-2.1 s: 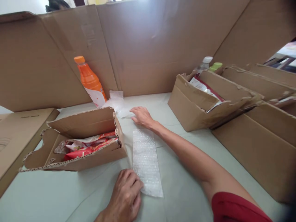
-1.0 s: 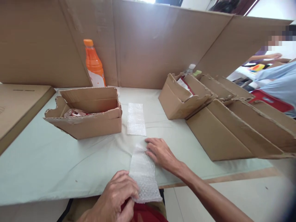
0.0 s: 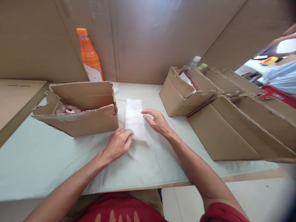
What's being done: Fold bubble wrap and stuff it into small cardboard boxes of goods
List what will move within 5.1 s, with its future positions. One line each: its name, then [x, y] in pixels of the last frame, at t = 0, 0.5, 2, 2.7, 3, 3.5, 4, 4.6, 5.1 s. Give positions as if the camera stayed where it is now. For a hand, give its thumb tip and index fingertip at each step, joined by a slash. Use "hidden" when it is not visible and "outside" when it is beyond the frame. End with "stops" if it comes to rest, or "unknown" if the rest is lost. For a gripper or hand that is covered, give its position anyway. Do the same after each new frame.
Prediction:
small cardboard box of red snack packets: [80, 111] [80, 111] [80, 111] [80, 111] [80, 111] [80, 111] [79, 109] [94, 111] [135, 123]
bubble wrap sheet: [136, 125] [135, 115] [135, 141] [131, 147] [131, 151] [146, 81] [95, 108] [138, 119] [138, 119]
bubble wrap sheet: [134, 105] [135, 111] [134, 140] [130, 147] [130, 151] [144, 80] [95, 108] [138, 119] [138, 119]
left hand: [128, 136]/[133, 136] [129, 121]/[134, 112] [126, 145]/[132, 133] [127, 150]/[120, 134] [125, 158]/[121, 137] [60, 124]/[37, 103] [64, 127]/[46, 111] [61, 129]/[55, 118] [104, 130]/[106, 118]
right hand: [144, 116]/[139, 115] [141, 134]/[136, 130] [143, 150]/[138, 143] [137, 154]/[133, 146] [130, 157]/[127, 151] [120, 94]/[121, 89] [95, 105]/[96, 108] [120, 118]/[120, 109] [152, 142]/[155, 139]

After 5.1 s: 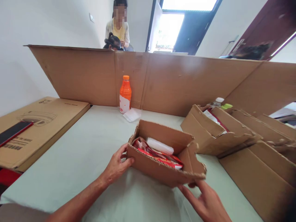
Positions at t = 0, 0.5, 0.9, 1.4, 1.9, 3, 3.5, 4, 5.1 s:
small cardboard box of red snack packets: [162, 155] [164, 161] [167, 168] [227, 215] [284, 215] [285, 207] stops
bubble wrap sheet: [160, 146] [160, 146] [160, 146] [160, 146] [160, 146] [160, 146] [160, 146] [160, 146] [211, 157]
bubble wrap sheet: [160, 146] [160, 146] [160, 146] [160, 146] [160, 146] [160, 146] [160, 146] [160, 146] [211, 157]
left hand: [134, 156]/[134, 143] [133, 162]/[131, 154] [138, 166]/[134, 162] [179, 188]/[171, 175] [226, 204]/[212, 170] outside outside [135, 203]/[141, 197] [275, 200]/[232, 155]
right hand: [180, 183]/[182, 179] [182, 192]/[190, 157] [183, 195]/[194, 163] outside outside outside outside outside outside

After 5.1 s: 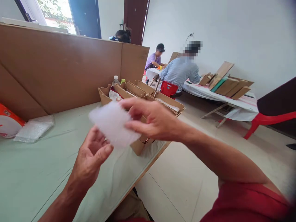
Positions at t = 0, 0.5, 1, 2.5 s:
bubble wrap sheet: [113, 124] [95, 150] [109, 141] [17, 122]
bubble wrap sheet: [113, 124] [94, 150] [109, 142] [26, 121]
folded bubble wrap piece: hidden [151, 109] [159, 86] [40, 112]
left hand: [110, 142]/[104, 122] [94, 152]/[89, 145] [112, 147]/[108, 131] [29, 122]/[20, 117]
right hand: [128, 121]/[119, 107] [152, 112]/[153, 112] [161, 95]/[163, 98] [53, 115]/[58, 116]

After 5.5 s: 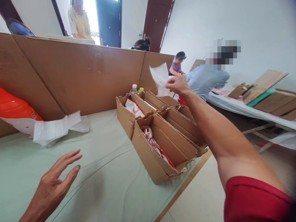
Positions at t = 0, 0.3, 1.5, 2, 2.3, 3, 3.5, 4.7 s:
wide bubble wrap sheet: [162, 80] [108, 110] [75, 170] [80, 162] [75, 162] [53, 181] [48, 177] [85, 127]
rolled bubble wrap: hidden hidden hidden hidden [159, 104] [55, 105] [52, 115] [52, 115]
left hand: [80, 167]/[81, 158] [110, 132]/[107, 121] [61, 172]/[49, 161] [82, 180]/[76, 167] [55, 175]/[64, 168] [23, 196]/[40, 180] [16, 198]/[31, 181] unknown
right hand: [165, 87]/[164, 88] [122, 122]/[121, 125] [154, 112]/[157, 114] unknown

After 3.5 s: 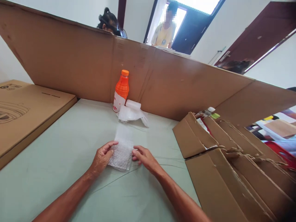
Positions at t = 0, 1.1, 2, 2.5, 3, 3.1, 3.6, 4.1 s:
small cardboard box of red snack packets: [220, 188] [220, 188] [220, 188] [220, 188] [220, 188] [220, 188] [220, 188] [217, 209]
wide bubble wrap sheet: [122, 148] [149, 124] stops
rolled bubble wrap: hidden hidden hidden [171, 85] [129, 125] [131, 126] stops
right hand: [133, 148]/[131, 148] [160, 115]/[158, 115] unknown

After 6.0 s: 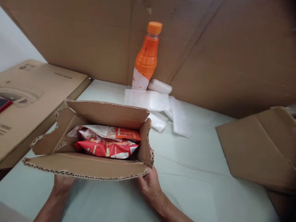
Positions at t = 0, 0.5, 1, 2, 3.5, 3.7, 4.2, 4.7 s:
small cardboard box of red snack packets: [95, 142] [88, 141] [94, 131] [94, 143] stops
wide bubble wrap sheet: [180, 117] [180, 117] [179, 118] [188, 220] outside outside [140, 121] [110, 125]

